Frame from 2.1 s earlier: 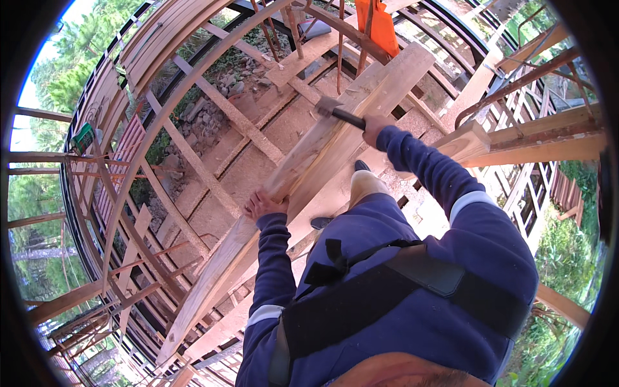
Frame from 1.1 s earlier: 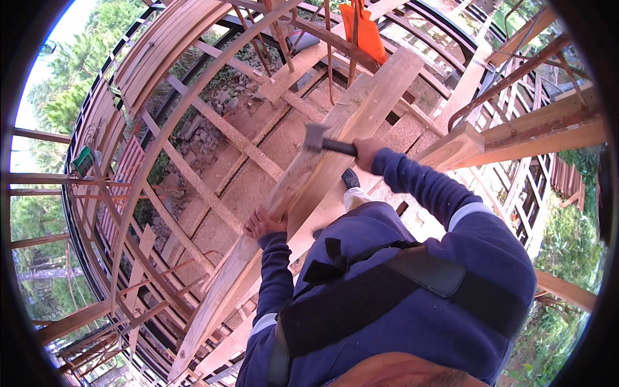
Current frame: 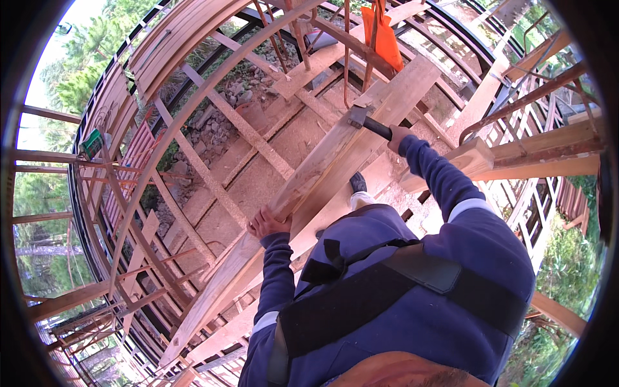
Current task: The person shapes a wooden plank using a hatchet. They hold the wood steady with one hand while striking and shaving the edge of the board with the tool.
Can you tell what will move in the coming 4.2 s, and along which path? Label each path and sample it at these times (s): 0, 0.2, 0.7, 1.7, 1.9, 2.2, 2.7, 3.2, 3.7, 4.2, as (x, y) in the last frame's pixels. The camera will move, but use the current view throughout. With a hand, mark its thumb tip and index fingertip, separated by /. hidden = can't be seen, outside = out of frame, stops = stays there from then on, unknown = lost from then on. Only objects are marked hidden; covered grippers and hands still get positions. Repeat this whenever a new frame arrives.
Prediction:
black-handled hatchet: (372, 125) (358, 128) (382, 123) (308, 196) (335, 175) (384, 112) (365, 130) (380, 121) (383, 119) (355, 150)
long curved wooden plank: (280, 205) (281, 204) (287, 201) (284, 200) (286, 198) (289, 192) (289, 194) stops
right hand: (392, 139)/(392, 134) (375, 148)/(375, 139) (401, 127)/(401, 125) (340, 185)/(334, 178) (363, 160)/(358, 158) (399, 125)/(398, 123) (380, 145)/(380, 139) (395, 132)/(393, 127) (392, 136)/(391, 133) (377, 147)/(374, 144)

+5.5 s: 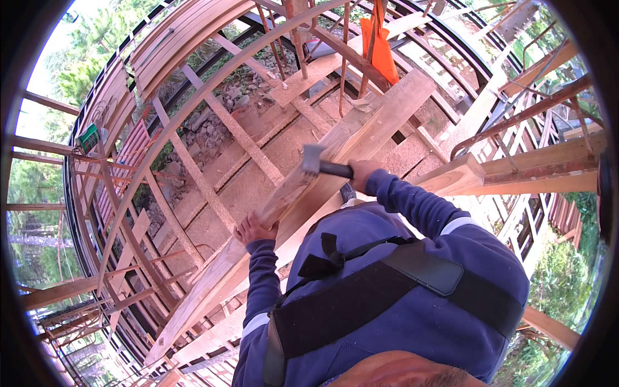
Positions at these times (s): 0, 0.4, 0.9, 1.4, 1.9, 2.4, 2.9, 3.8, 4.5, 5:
black-handled hatchet: (331, 168) (377, 125) (376, 118) (359, 138) (367, 138) (343, 146) (314, 191) (329, 142) (288, 200) (302, 166)
long curved wooden plank: (272, 206) (278, 202) (278, 201) (278, 206) (284, 194) (287, 191) (289, 183) (286, 191) (289, 184) (288, 193)
left hand: (276, 221)/(253, 212) (276, 222)/(253, 211) (277, 219)/(253, 210) (273, 224)/(250, 213) (286, 217)/(257, 199) (295, 200)/(271, 191) (289, 198)/(267, 193) (294, 200)/(271, 190) stops
right hand: (353, 177)/(353, 170) (382, 145)/(382, 142) (386, 142)/(385, 143) (383, 145)/(383, 142) (386, 153)/(388, 147) (365, 141)/(363, 138) (347, 162)/(340, 160) (353, 152)/(350, 148) (323, 177)/(316, 172) (337, 162)/(332, 157)

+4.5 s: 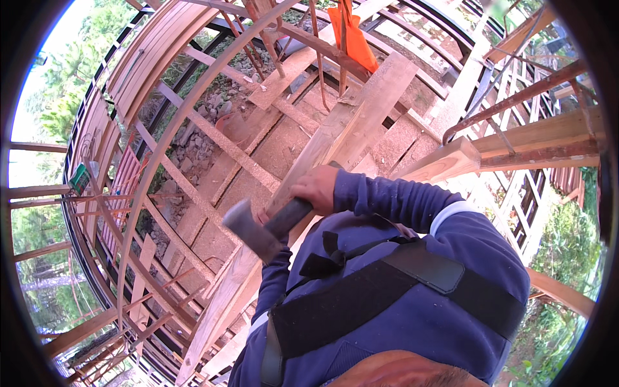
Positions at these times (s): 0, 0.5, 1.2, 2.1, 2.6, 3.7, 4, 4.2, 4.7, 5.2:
black-handled hatchet: (280, 223) (290, 184) (294, 224) (278, 227) (414, 111) (370, 125) (330, 157) (373, 124) (328, 172) (332, 149)
long curved wooden plank: (282, 198) (282, 207) (283, 199) (272, 205) (285, 199) (295, 179) (294, 183) (296, 181) (307, 164) (297, 198)
left hand: (285, 214)/(260, 210) (290, 215)/(265, 208) (290, 211)/(264, 207) (286, 213)/(262, 208) (291, 213)/(264, 206) (302, 191)/(283, 174) (303, 196)/(283, 178) stops
right hand: (313, 195)/(304, 190) (326, 176)/(320, 170) (324, 186)/(320, 181) (319, 198)/(312, 193) (411, 135)/(415, 131) (378, 138)/(378, 135) (346, 159)/(345, 152) (379, 138)/(379, 134) (349, 155)/(346, 148) (351, 143)/(348, 132)

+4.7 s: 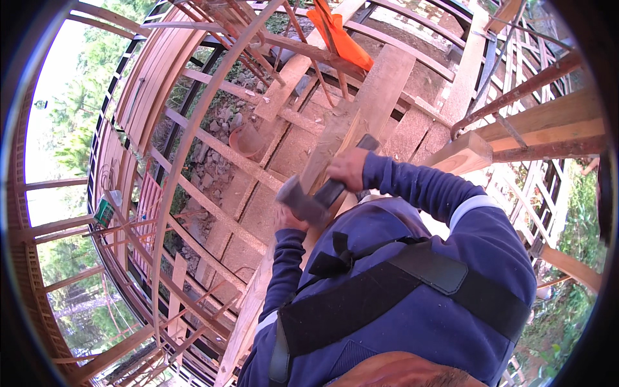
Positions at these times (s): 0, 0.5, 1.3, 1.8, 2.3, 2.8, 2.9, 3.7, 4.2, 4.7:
black-handled hatchet: (324, 196) (319, 180) (356, 122) (337, 168) (318, 216) (309, 235) (336, 166) (330, 164) (387, 87) (355, 123)
long curved wooden plank: (308, 184) (303, 218) (301, 202) stops
right hand: (343, 176)/(339, 169) (338, 170)/(333, 160) (366, 140)/(365, 137) (351, 165)/(346, 161) (339, 188)/(336, 182) (329, 205)/(321, 198) (353, 164)/(350, 160) (351, 167)/(349, 161) (393, 110)/(397, 106) (370, 133)/(370, 130)

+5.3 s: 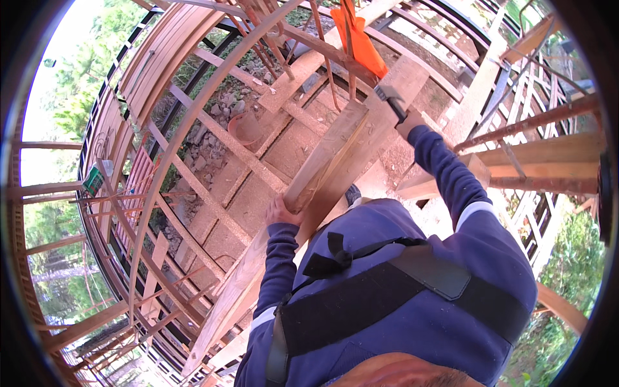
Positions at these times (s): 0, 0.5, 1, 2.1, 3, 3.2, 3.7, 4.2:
black-handled hatchet: (395, 105) (373, 198) (384, 272) (335, 198) (366, 171) (379, 177) (364, 177) (360, 173)
long curved wooden plank: (294, 198) (291, 197) (271, 223) (253, 271) (257, 265) (278, 245) (280, 240) (282, 236)
left hand: (299, 211)/(279, 197) (291, 214)/(274, 197) (258, 234)/(248, 221) (263, 273)/(240, 264) (282, 251)/(268, 231) (287, 261)/(274, 241) (281, 240)/(264, 225) (276, 229)/(266, 222)
right hand: (395, 124)/(398, 122) (370, 213)/(377, 212) (374, 278)/(375, 277) (349, 222)/(351, 211) (374, 194)/(377, 188) (381, 201)/(386, 193) (371, 200)/(377, 193) (368, 192)/(372, 185)

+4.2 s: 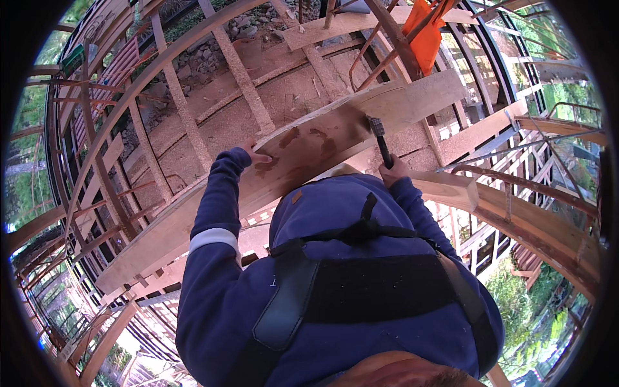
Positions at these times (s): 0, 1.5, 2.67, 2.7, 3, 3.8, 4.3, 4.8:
black-handled hatchet: (382, 143) (339, 94) (266, 49) (247, 28) (345, 96) (340, 98) (303, 72) (354, 95)
long curved wooden plank: (271, 169) (267, 174) (283, 167) stops
left hand: (270, 160)/(257, 148) (274, 154)/(248, 166) stops
right hand: (382, 164)/(386, 160) (360, 109)/(354, 100) (300, 77)/(298, 75) (286, 68)/(281, 65) (362, 90)/(363, 87) (359, 96)/(361, 92) (338, 91)/(337, 87) (381, 98)/(382, 94)

